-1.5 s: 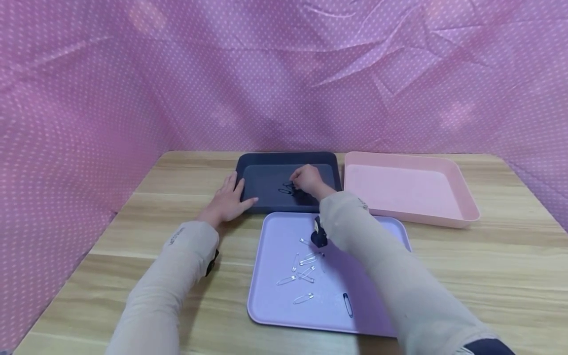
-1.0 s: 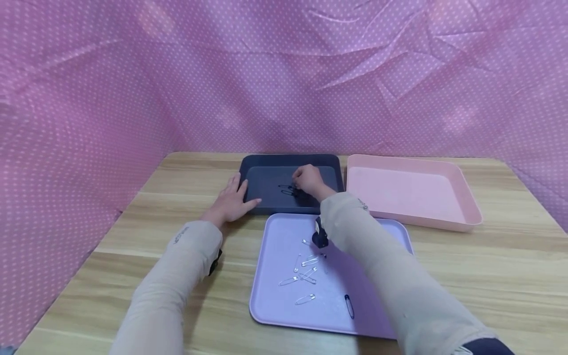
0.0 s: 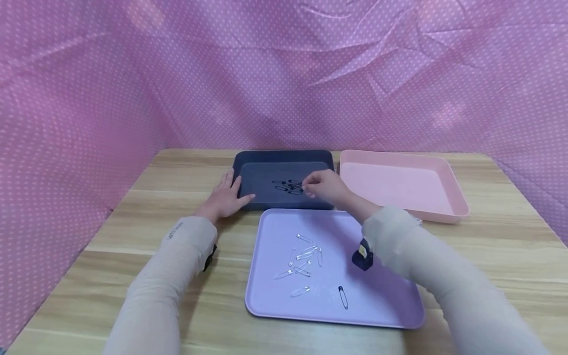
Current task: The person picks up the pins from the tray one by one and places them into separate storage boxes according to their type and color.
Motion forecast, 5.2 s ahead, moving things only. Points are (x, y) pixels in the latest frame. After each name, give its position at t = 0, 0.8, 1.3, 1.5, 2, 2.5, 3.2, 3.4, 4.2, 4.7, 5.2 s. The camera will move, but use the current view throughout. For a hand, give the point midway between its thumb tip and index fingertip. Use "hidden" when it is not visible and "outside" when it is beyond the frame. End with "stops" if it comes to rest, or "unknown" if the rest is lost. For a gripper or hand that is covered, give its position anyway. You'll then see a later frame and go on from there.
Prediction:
black safety pin: (343, 297) (343, 297) (343, 297) (343, 297) (346, 298) (347, 300) (326, 229) (325, 207) (305, 182) stops
right hand: (299, 187) (319, 235) (331, 271) (332, 281) (340, 294) (344, 293) (325, 227) (317, 205) (305, 182) stops

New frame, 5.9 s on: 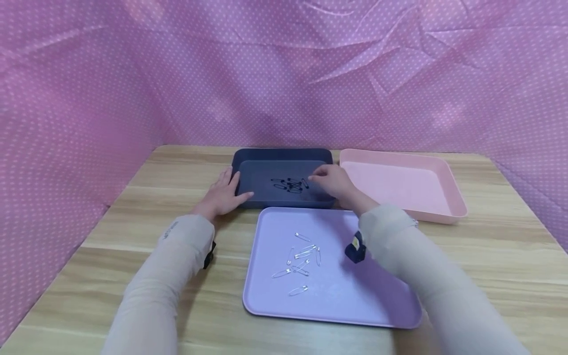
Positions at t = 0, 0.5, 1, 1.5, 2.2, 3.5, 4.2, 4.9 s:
silver safety pin: (281, 273) (281, 273) (281, 273) (281, 273) (281, 273) (283, 272) (295, 263) (331, 216)
left hand: (242, 181) (246, 181) (261, 194) (271, 222) (279, 261) (276, 270) (287, 260) (324, 215)
right hand: (306, 177) (346, 180) (395, 184) (428, 188) (432, 195) stops

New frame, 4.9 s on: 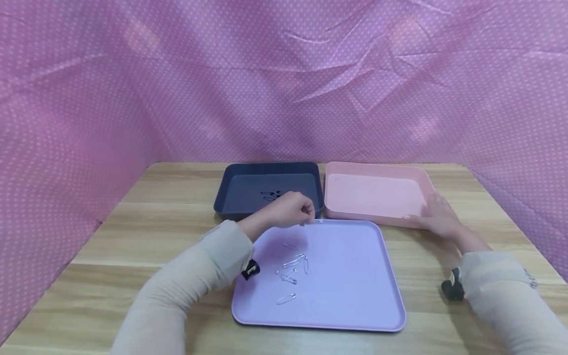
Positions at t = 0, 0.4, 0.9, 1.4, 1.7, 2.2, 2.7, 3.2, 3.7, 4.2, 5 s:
silver safety pin: (315, 221) (333, 207) (349, 194) (360, 200) (361, 204) stops
left hand: (309, 221) (326, 208) (340, 197) (350, 199) (349, 201) (349, 201) (351, 196) (337, 200) (318, 210) (296, 230) (285, 245)

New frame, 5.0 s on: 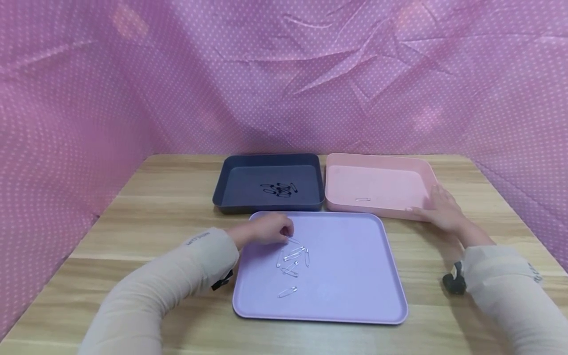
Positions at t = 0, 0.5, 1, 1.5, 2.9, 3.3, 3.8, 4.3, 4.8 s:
silver safety pin: (293, 241) (294, 243) (308, 227) (332, 205) (360, 193) stops
left hand: (287, 240) (286, 240) (298, 224) (326, 202) (353, 193) (351, 192) (351, 188) (356, 185) (346, 193)

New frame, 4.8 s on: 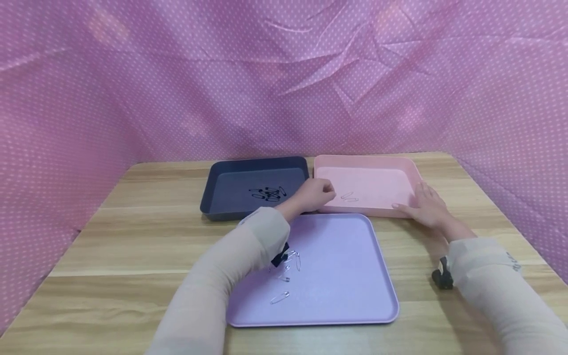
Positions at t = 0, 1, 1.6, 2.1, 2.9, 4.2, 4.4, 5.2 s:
silver safety pin: (269, 262) (269, 262) (269, 262) (273, 262) (278, 244) (340, 192) (343, 191) (349, 193)
left hand: (329, 196) (303, 226) (277, 247) (270, 256) (270, 240) (329, 190) (332, 190) (339, 190)

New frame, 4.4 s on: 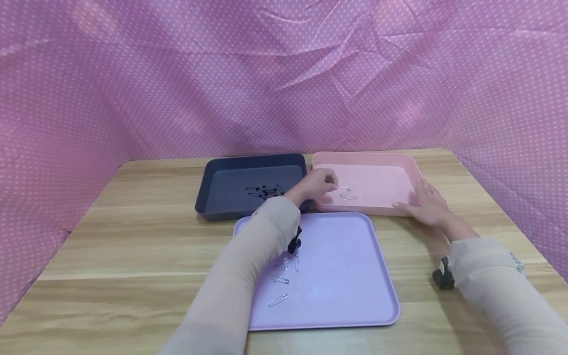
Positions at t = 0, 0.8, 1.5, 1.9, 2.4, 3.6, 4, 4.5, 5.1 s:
left hand: (332, 188) (338, 187) (336, 189) (339, 184) (329, 189) (292, 233) (283, 250) (283, 254) (278, 253)

